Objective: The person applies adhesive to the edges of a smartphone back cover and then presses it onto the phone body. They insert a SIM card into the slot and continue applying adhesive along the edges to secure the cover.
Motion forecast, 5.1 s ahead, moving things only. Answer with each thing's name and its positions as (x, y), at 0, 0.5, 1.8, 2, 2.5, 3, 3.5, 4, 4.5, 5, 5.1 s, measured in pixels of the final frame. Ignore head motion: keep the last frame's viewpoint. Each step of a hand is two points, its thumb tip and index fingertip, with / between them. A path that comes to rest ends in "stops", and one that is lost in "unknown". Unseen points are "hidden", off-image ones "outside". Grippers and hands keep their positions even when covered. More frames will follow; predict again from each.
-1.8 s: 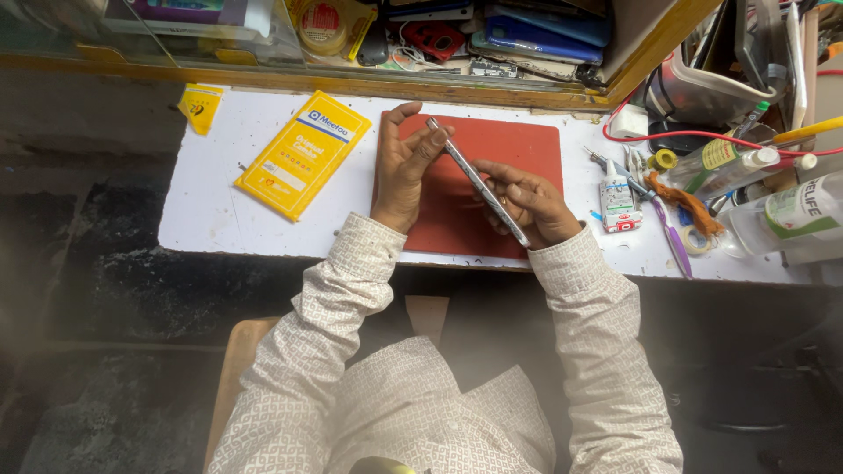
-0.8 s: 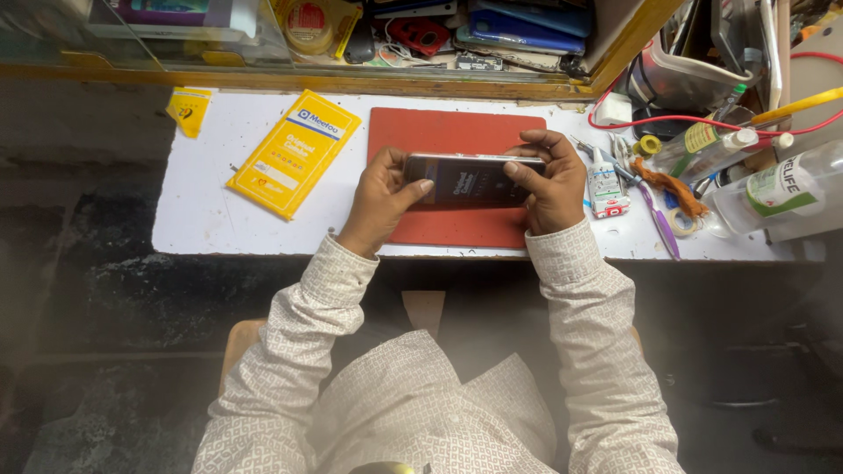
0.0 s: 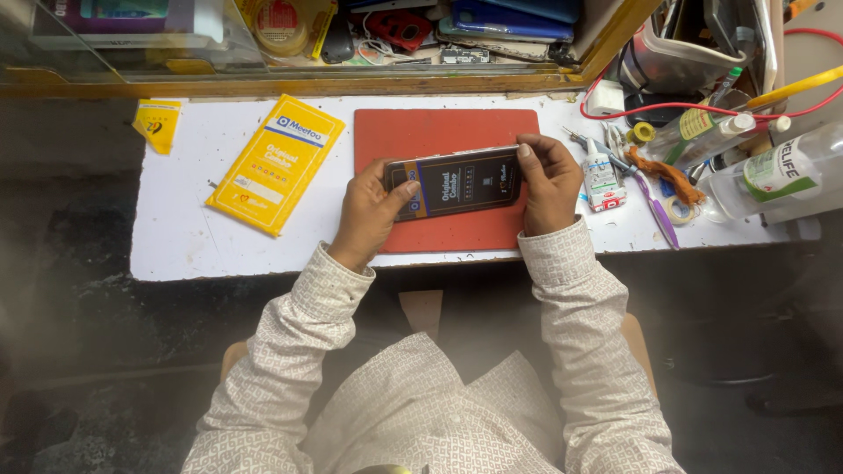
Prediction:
smartphone with printed screen film: (456, 184) (460, 187) (452, 187) (449, 189) (448, 194) (448, 203) (445, 200) (460, 170) (449, 167) (437, 171) (446, 176)
left hand: (417, 182)/(419, 164) (423, 189)/(424, 176) (411, 187)/(412, 170) (409, 188)/(404, 165) (407, 195)/(402, 171) (409, 203)/(405, 180) (404, 199)/(397, 178) (439, 182)/(432, 156) (443, 129)/(444, 120) (423, 131)/(420, 118) (425, 133)/(419, 123)
right hand: (522, 144)/(522, 137) (489, 160)/(512, 155) (526, 149)/(512, 138) (522, 153)/(511, 140) (522, 166)/(510, 150) (503, 167)/(510, 160) (513, 201)/(513, 173) (496, 152)/(530, 103) (480, 150)/(489, 125) (463, 168)/(465, 145) (470, 166)/(471, 143)

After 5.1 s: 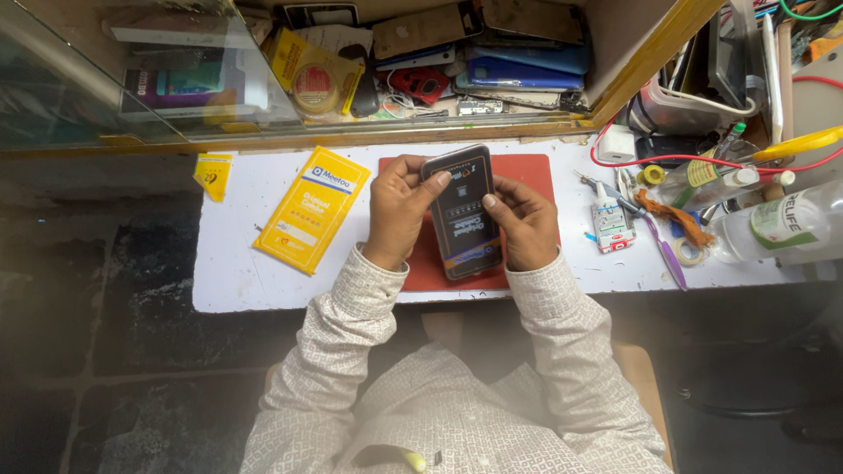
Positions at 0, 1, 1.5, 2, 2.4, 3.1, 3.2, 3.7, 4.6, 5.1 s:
smartphone with printed screen film: (464, 212) (491, 205) (488, 204) (494, 201) (484, 201) (486, 221) (486, 222) (466, 221) (477, 223) (477, 223)
white adhesive tube: (610, 224) (610, 224) (610, 224) (610, 224) (610, 224) (610, 224) (610, 224) (610, 224) (622, 220) (479, 292)
small white tube cap: (601, 191) (601, 191) (601, 191) (601, 191) (601, 191) (601, 191) (601, 191) (601, 191) (612, 189) (447, 280)
left hand: (443, 175)/(438, 165) (483, 194)/(476, 182) (474, 178)/(479, 175) (525, 178)/(479, 184) (472, 189)/(470, 180) (469, 192)/(470, 183) (468, 193)/(470, 185) (445, 205)/(427, 173) (415, 249)/(413, 243) (445, 283)/(451, 272)
right hand: (487, 201)/(488, 179) (513, 205)/(518, 185) (507, 207)/(513, 186) (506, 212)/(512, 193) (503, 203)/(508, 183) (506, 208)/(506, 189) (505, 208)/(505, 190) (477, 200)/(478, 182) (605, 228)/(633, 212) (480, 321)/(492, 273)

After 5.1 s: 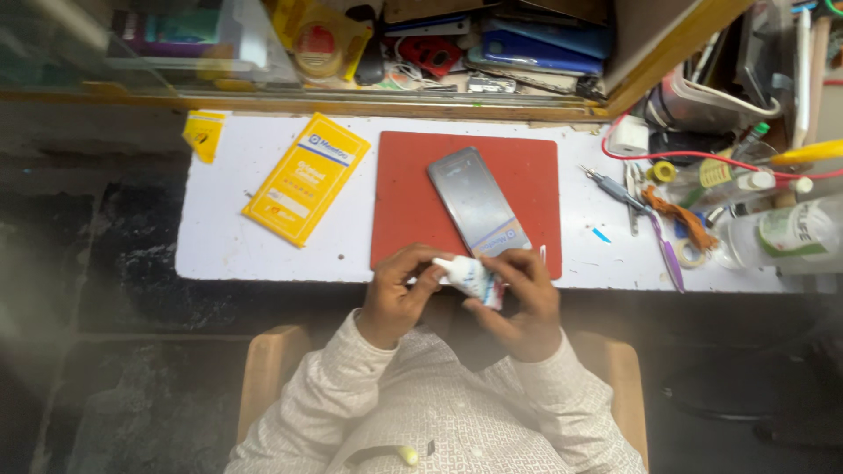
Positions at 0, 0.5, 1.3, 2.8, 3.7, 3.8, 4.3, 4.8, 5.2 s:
smartphone with printed screen film: (478, 205) (478, 205) (478, 205) (478, 205) (478, 205) (478, 205) (478, 205) (475, 207) (493, 185)
white adhesive tube: (473, 279) (433, 266) (420, 267) (484, 273) (526, 257) (533, 259) (540, 244) (516, 238) (546, 246)
small white tube cap: (441, 265) (396, 249) (384, 248) (440, 269) (292, 147) (273, 138) stops
small thin metal blade: (543, 255) (539, 257) hidden (638, 238) stops
left hand: (439, 267)/(445, 256) (394, 252)/(402, 246) (384, 253)/(391, 245) (441, 263)/(434, 263) (299, 142)/(295, 145) (283, 129)/(271, 130) (386, 158)/(356, 138) (461, 176)/(429, 164) (481, 163)/(473, 141)
right hand: (472, 308)/(487, 261) (538, 261)/(557, 254) (614, 248)/(617, 238) (494, 301)/(491, 269) (540, 284)/(555, 271) (548, 284)/(563, 270) (546, 276)/(551, 261) (518, 261)/(531, 249) (548, 259)/(575, 230)

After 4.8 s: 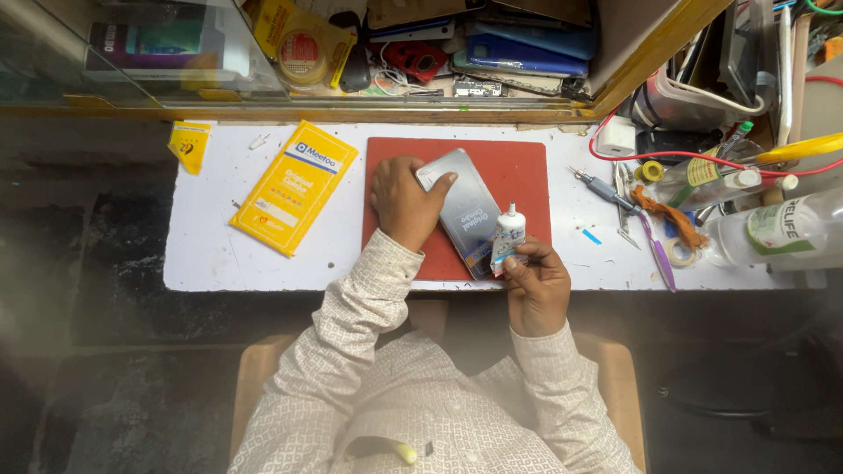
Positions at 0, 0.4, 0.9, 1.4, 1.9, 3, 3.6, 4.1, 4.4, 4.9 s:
smartphone with printed screen film: (465, 211) (480, 189) (474, 171) (472, 175) stops
white adhesive tube: (507, 241) (537, 248) (597, 207) (541, 194) (516, 190) (508, 185) (512, 184) (513, 184) (518, 181) (520, 181)
left hand: (451, 179)/(419, 168) (470, 166)/(461, 145) (488, 141)/(486, 124) (481, 151)/(489, 131) (483, 156)/(490, 132) stops
right hand: (510, 264)/(524, 251) (540, 260)/(566, 231) (602, 218)/(624, 200) (533, 201)/(562, 183) (508, 197)/(535, 181) (503, 190)/(529, 173) (505, 190)/(531, 174) (508, 188)/(533, 174) (511, 187)/(538, 172) (514, 186)/(541, 175)

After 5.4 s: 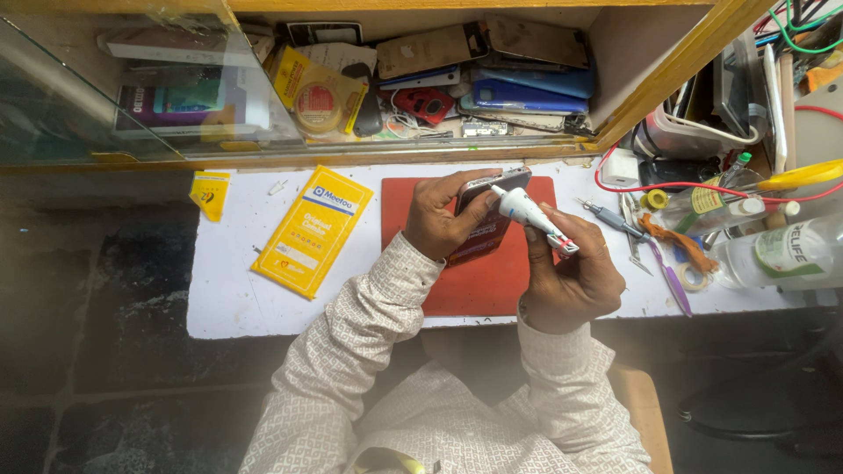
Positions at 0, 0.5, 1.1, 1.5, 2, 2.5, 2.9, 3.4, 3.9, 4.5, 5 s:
smartphone with printed screen film: (486, 215) (485, 214) (484, 214) (484, 214) (485, 214) (483, 215) (483, 214) (483, 214) (483, 214) (479, 214) (459, 215)
white adhesive tube: (535, 217) (540, 218) (538, 217) (545, 218) (555, 214) (563, 212) (552, 216) (552, 216) (565, 213) (587, 218) (631, 244)
left hand: (492, 195)/(497, 171) (492, 196)/(497, 173) (491, 196)/(495, 173) (491, 197)/(495, 174) (490, 197)/(494, 174) (489, 197)/(492, 175) (488, 197)/(491, 176) (488, 198)/(492, 174) (487, 197)/(491, 175) (484, 195)/(488, 172) (446, 203)/(448, 181)
right hand: (528, 222)/(555, 209) (534, 223)/(561, 210) (534, 222)/(561, 211) (538, 222)/(565, 211) (548, 219)/(575, 207) (555, 217)/(582, 204) (547, 220)/(575, 208) (547, 220)/(575, 208) (558, 217)/(585, 206) (579, 221)/(606, 211) (621, 248)/(644, 240)

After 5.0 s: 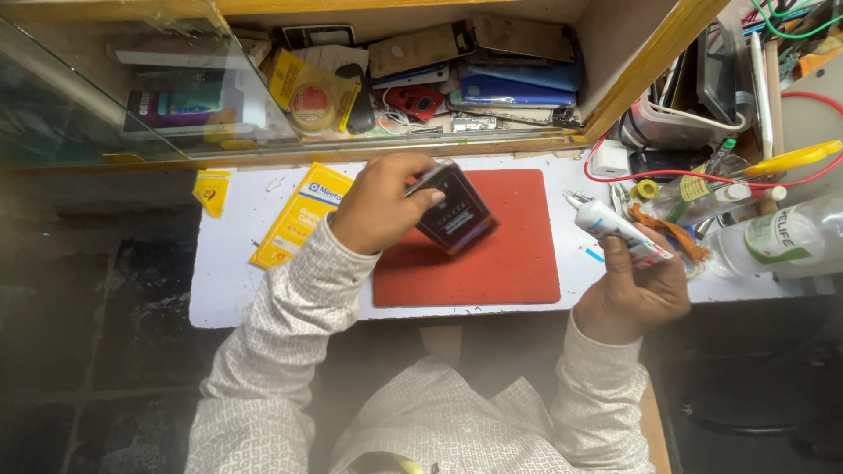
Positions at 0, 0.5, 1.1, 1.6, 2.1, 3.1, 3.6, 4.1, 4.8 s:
smartphone with printed screen film: (450, 208) (487, 212) (489, 212) (498, 213) stops
white adhesive tube: (619, 232) hidden hidden (524, 245) (488, 239) stops
left hand: (438, 197)/(440, 175) (447, 217)/(443, 200) (454, 210)/(448, 196) (455, 221)/(452, 203) (461, 227)/(457, 208) stops
right hand: (609, 236)/(631, 228) (704, 371)/(791, 372) (575, 383)/(618, 372) (529, 256)/(545, 233) (487, 246)/(505, 232) stops

